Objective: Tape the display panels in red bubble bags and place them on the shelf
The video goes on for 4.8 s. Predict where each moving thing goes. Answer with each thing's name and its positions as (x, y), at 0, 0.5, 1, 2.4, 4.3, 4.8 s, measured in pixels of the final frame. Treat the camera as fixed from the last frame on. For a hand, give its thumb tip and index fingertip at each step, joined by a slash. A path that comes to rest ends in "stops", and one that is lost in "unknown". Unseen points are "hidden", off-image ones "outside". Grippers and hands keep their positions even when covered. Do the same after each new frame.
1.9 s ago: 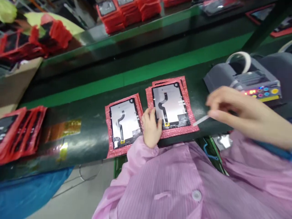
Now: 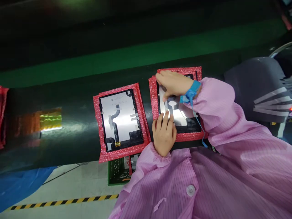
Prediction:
display panel on red bubble bag: outside outside outside outside outside (251, 6)
short white tape piece: hidden outside hidden (175, 89) hidden hidden
left hand: (173, 124)/(174, 115) (177, 110)/(172, 100) (177, 109)/(174, 97) (175, 108)/(174, 96) (183, 40)/(178, 46) (226, 21)/(219, 21)
right hand: (158, 93)/(160, 85) outside unknown

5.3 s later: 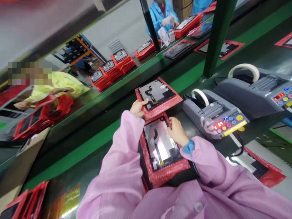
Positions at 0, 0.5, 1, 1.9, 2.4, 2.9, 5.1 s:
display panel on red bubble bag: (156, 96) (159, 143) (161, 139) stops
long white tape strip: (235, 140) (235, 140) (195, 142) (149, 145) (150, 144) (150, 144) hidden
left hand: (151, 100)/(150, 97) (153, 159)/(144, 149) (161, 164)/(156, 154) (159, 157)/(159, 151) (159, 158)/(159, 152) (158, 157)/(158, 151) (157, 143)/(154, 135)
right hand: (170, 127)/(168, 122) (204, 154)/(207, 149) unknown

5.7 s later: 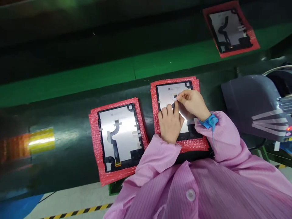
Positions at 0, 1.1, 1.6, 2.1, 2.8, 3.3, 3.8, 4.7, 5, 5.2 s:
display panel on red bubble bag: (178, 111) (178, 111) (179, 111) (156, 123) (124, 140) stops
display panel on red bubble bag: (229, 29) (229, 29) (229, 29) (229, 29) (229, 29) (198, 53) (176, 68) (175, 110) stops
long white tape strip: (276, 146) (276, 146) (276, 146) (276, 146) (276, 146) (276, 146) (276, 146) outside (219, 167) (166, 116)
left hand: (177, 114)/(175, 101) (177, 113)/(174, 101) (157, 115)/(154, 109) (138, 135)/(128, 124) unknown
right hand: (178, 98)/(178, 101) (183, 96)/(189, 91) (198, 94)/(199, 98) (190, 107)/(191, 101) (191, 104)/(189, 106) (195, 101)/(192, 104) (226, 83)/(210, 87) outside (233, 163)/(233, 158) (164, 112)/(167, 112)

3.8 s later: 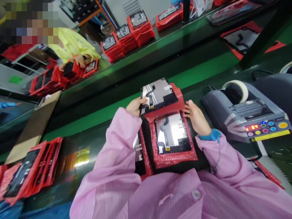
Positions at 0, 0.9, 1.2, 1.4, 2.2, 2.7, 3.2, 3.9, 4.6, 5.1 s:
display panel on red bubble bag: (160, 96) (166, 126) stops
long white tape strip: (262, 148) outside (170, 160) (155, 131) (155, 127) hidden hidden hidden hidden hidden
short white tape piece: hidden hidden hidden hidden hidden outside outside (161, 116) (162, 115) hidden
left hand: (147, 96)/(148, 98) (166, 154)/(159, 141) (168, 150)/(162, 140) (167, 147)/(162, 139) (170, 143)/(165, 141) (168, 129)/(163, 122) (168, 130)/(162, 122) (168, 128)/(162, 119) (169, 127)/(162, 118) (153, 131)/(152, 127)
right hand: (188, 101)/(185, 104) outside/(288, 174) (175, 154)/(181, 153) (154, 128)/(155, 127) (156, 117)/(153, 109) outside outside (162, 116)/(163, 118) (162, 116)/(164, 118) (175, 115)/(178, 116)

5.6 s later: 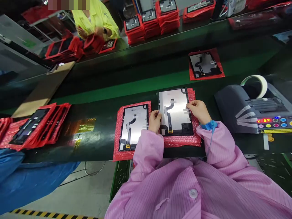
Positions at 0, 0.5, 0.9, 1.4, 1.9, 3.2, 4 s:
display panel on red bubble bag: (176, 113) (152, 114) (137, 123) stops
display panel on red bubble bag: (205, 64) (205, 64) (205, 64) (195, 64) (195, 63) (177, 113) (177, 113)
long white tape strip: (266, 142) (266, 142) (266, 142) (266, 142) (266, 142) (231, 137) (167, 112)
left hand: (160, 113)/(159, 112) (139, 113)/(139, 108) (127, 124)/(125, 118) (181, 71)/(178, 72) (183, 67)/(182, 68) (179, 130)/(177, 123) (178, 129)/(175, 122)
right hand: (186, 105)/(187, 108) (187, 102)/(188, 104) (192, 102)/(190, 102) (194, 102)/(192, 103) (204, 93)/(203, 94) (235, 135)/(228, 139) (168, 111)/(170, 112)

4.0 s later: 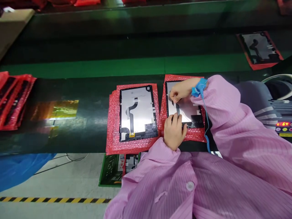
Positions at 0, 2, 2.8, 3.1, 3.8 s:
left hand: (185, 124)/(181, 115) (185, 123)/(180, 120) (186, 112)/(181, 101) stops
right hand: (175, 102)/(177, 103) (173, 102)/(174, 99) (253, 163)/(247, 166) (283, 167)/(279, 165) unknown

